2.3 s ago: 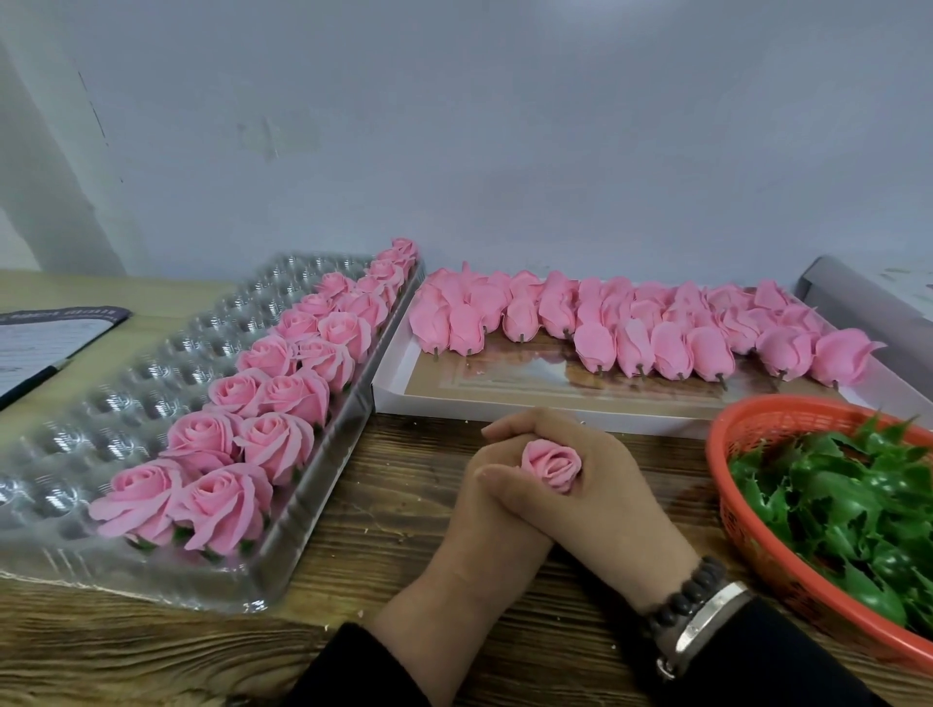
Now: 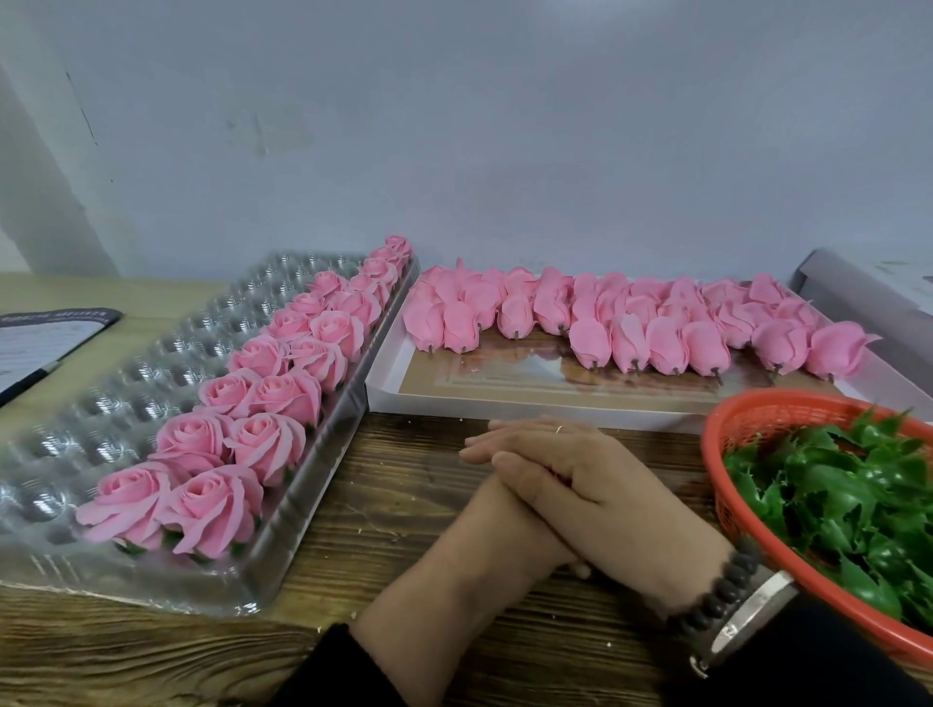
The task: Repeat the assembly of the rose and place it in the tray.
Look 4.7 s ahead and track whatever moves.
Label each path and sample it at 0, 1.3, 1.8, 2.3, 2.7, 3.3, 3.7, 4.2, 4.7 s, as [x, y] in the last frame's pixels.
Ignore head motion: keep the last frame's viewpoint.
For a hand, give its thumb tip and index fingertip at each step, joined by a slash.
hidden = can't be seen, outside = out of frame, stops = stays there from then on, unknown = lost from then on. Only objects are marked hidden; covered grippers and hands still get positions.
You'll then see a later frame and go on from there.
pink artificial rose: hidden [558, 462] [540, 483] [539, 457] [496, 443] [507, 468] [515, 457] [523, 445] [531, 443]
left hand: [585, 493]/[600, 468] [571, 450]/[583, 472] [594, 480]/[604, 480] [567, 462]/[582, 466] [535, 466]/[548, 458] [540, 501]/[546, 450] [544, 509]/[534, 371] [559, 485]/[532, 374] [530, 463]/[540, 412]
right hand: [486, 451]/[447, 453] [514, 429]/[471, 410] [523, 432]/[476, 401] [495, 449]/[470, 393] [490, 477]/[487, 398] [490, 485]/[480, 461] [513, 480]/[502, 448] [520, 462]/[515, 433] [514, 457]/[512, 436]

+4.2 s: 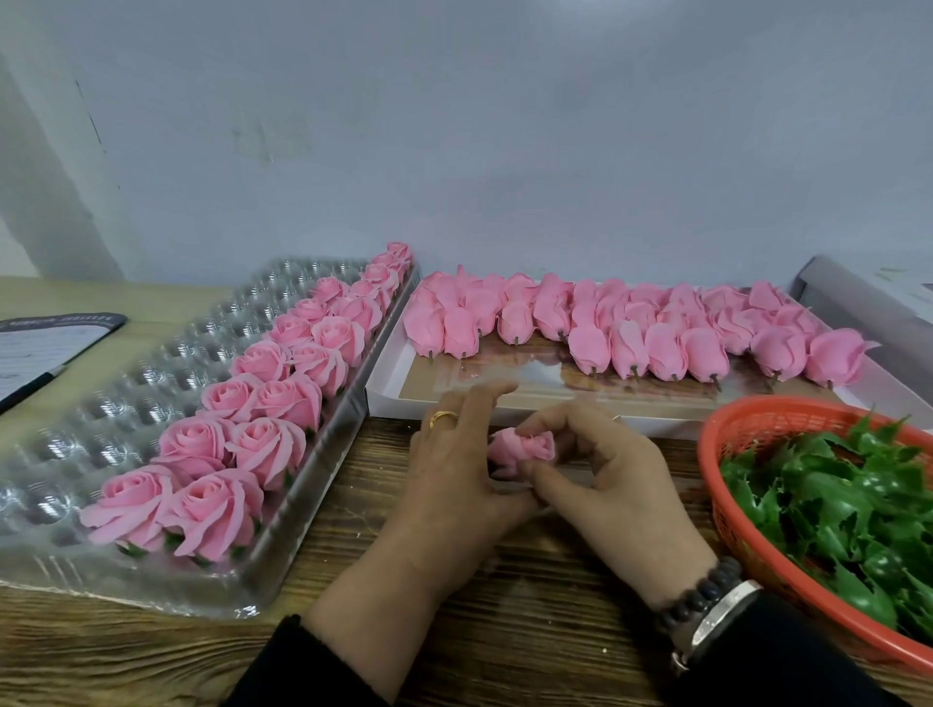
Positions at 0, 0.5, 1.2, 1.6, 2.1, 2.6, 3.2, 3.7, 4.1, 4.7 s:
pink artificial rose: [520, 450] [528, 449] [511, 427] [357, 149] [337, 236] [350, 275] stops
pink artificial rose: [589, 350] [589, 350] [589, 350] [589, 350] [589, 350] [589, 350] [589, 350] [589, 350] [594, 342] [565, 335]
left hand: [555, 490]/[529, 380] [527, 468]/[537, 418] [540, 434]/[530, 421] [387, 181]/[374, 150] [342, 261]/[340, 244] [352, 283]/[347, 280] [347, 275]/[342, 241] [524, 310]/[524, 307] [604, 351]/[560, 321] [566, 334]/[540, 326]
right hand: [517, 467]/[512, 438] [511, 462]/[509, 442] [523, 437]/[519, 405] [495, 466]/[493, 437] [479, 505]/[476, 488] [504, 466]/[496, 477] [486, 487]/[491, 411] [539, 467]/[530, 449] [571, 451]/[558, 444] [578, 423]/[578, 405]

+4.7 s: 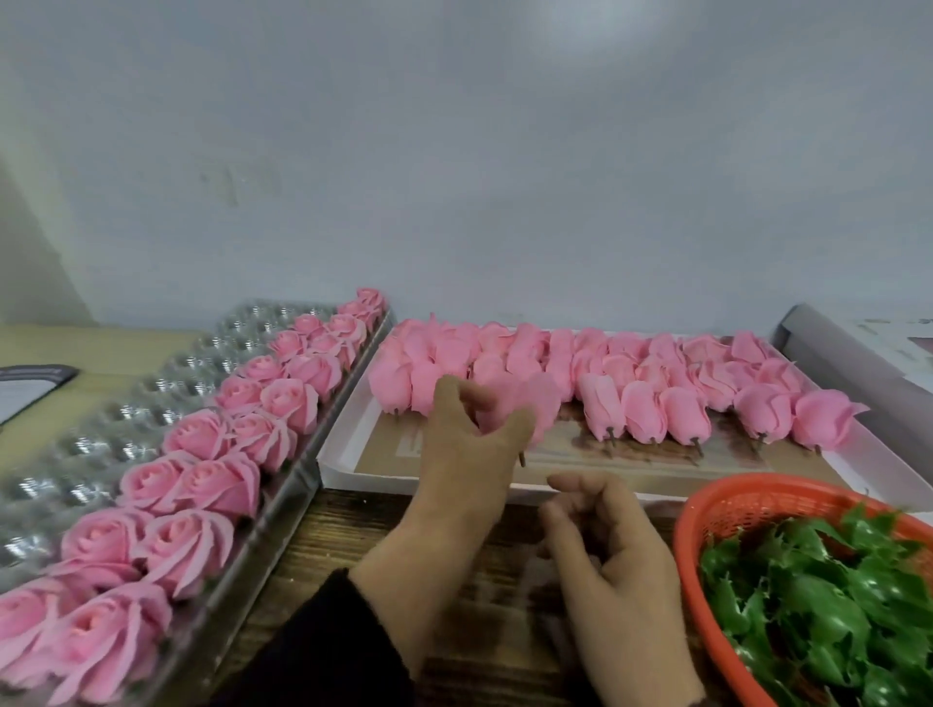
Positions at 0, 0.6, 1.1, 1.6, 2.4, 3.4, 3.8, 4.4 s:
pink artificial rose: [526, 407] [454, 515] [516, 507] [473, 526] [459, 529] [449, 528] [463, 538] [426, 510]
left hand: [528, 406]/[500, 397] [496, 523]/[450, 512] [519, 547]/[494, 498] [528, 588]/[507, 500] [520, 559]/[508, 521] [518, 566]/[520, 501] [529, 583]/[536, 521] [489, 524]/[484, 531]
right hand: [539, 508]/[536, 493] [470, 539]/[469, 508] [506, 518]/[505, 491] [459, 564]/[461, 519] [488, 524]/[498, 532] [505, 570]/[504, 572] [483, 530]/[483, 538] [443, 570]/[458, 577]

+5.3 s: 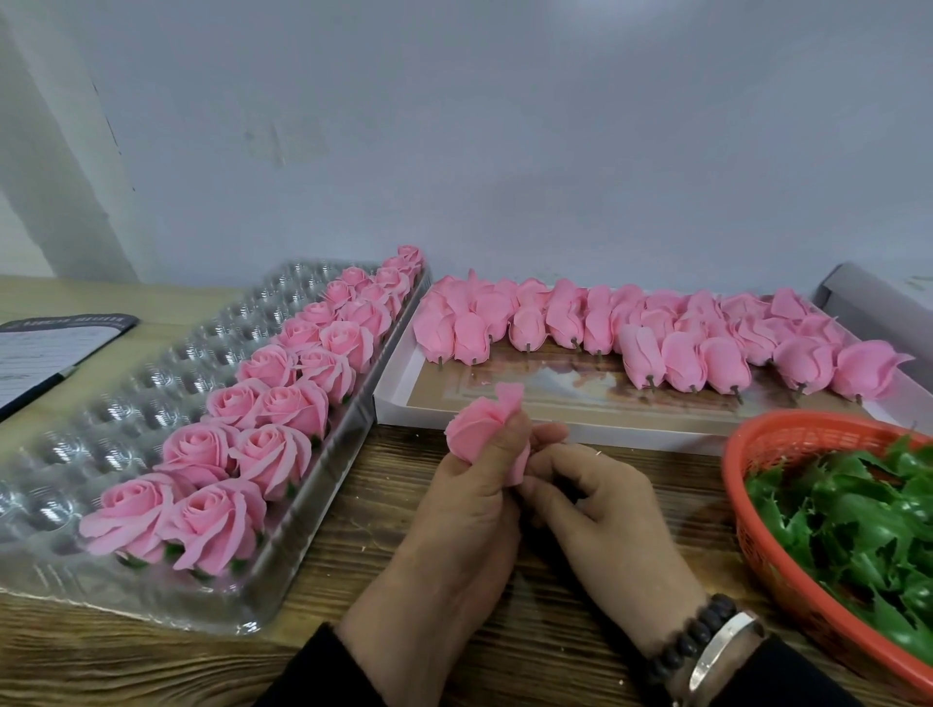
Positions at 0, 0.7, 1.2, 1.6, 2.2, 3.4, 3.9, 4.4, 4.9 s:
pink artificial rose: [487, 434] [491, 431] [506, 452] [487, 447] [517, 455] [453, 429] [485, 441] [485, 439] [505, 445]
left hand: [528, 413]/[564, 433] [548, 424]/[566, 426] [539, 426]/[552, 423] [527, 419]/[518, 416] [571, 473]/[541, 375] [533, 425]/[524, 428] [568, 430]/[570, 442] [553, 438]/[526, 432] [567, 473]/[560, 436]
right hand: [511, 484]/[506, 494] [496, 489]/[536, 420] [496, 488]/[497, 462] [494, 488]/[511, 468] [512, 490]/[492, 421] [527, 491]/[527, 442] [485, 489]/[496, 477] [534, 465]/[530, 429] [527, 473]/[534, 431]

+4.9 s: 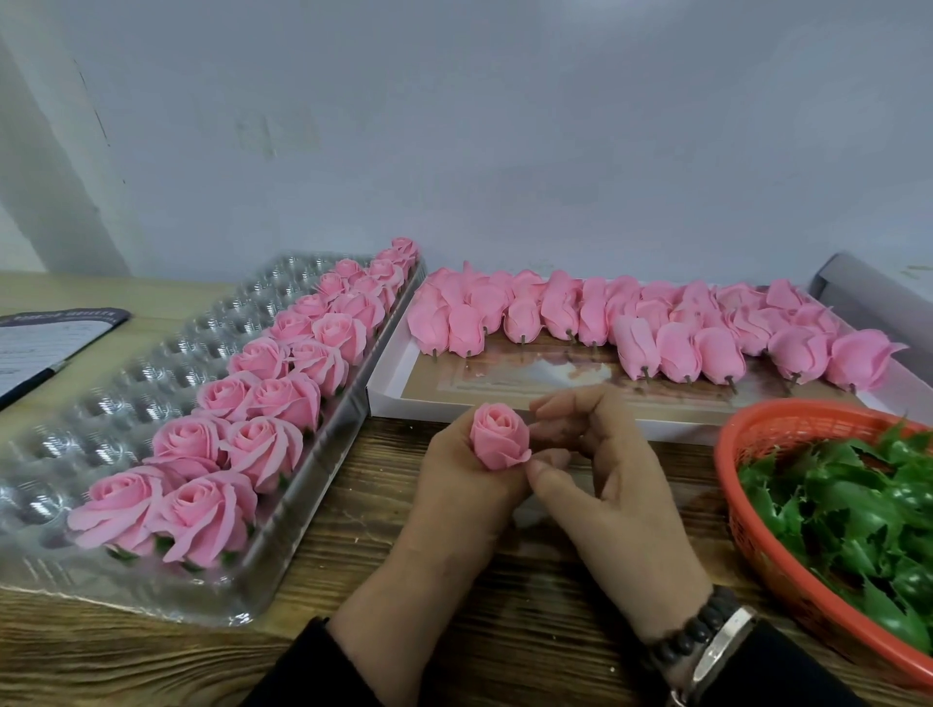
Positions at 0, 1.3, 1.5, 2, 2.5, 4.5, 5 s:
pink artificial rose: [499, 436] [481, 444] [472, 437] [489, 436] [519, 454] [531, 454] [535, 451]
left hand: [560, 463]/[553, 426] [529, 412]/[543, 433] [523, 402]/[542, 427] [532, 453]/[505, 370] [548, 479]/[521, 349] unknown
right hand: [519, 463]/[526, 421] [482, 494]/[483, 474] [490, 467]/[485, 462] [514, 465]/[507, 453] [522, 453]/[519, 425] [525, 442]/[544, 452] [534, 440]/[548, 438]

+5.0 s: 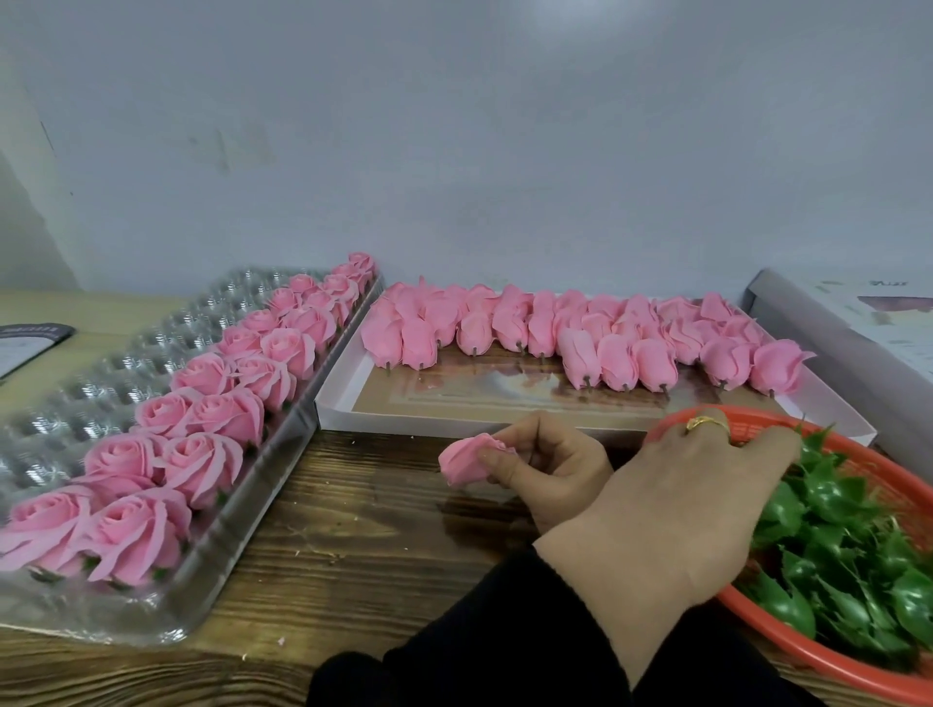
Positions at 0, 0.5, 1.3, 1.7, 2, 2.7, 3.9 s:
pink artificial rose: [472, 459] [475, 457] [464, 435] [474, 438] [473, 439] [484, 435] [399, 443]
green plastic calyx: hidden [657, 401] [430, 438] [439, 437] [440, 438] [456, 436] [440, 468]
right hand: [473, 448]/[483, 446] [476, 439]/[487, 441] [464, 442]/[473, 432] [462, 446]/[470, 426] [463, 448]/[467, 427] [470, 444]/[472, 448] [420, 494]/[445, 446]

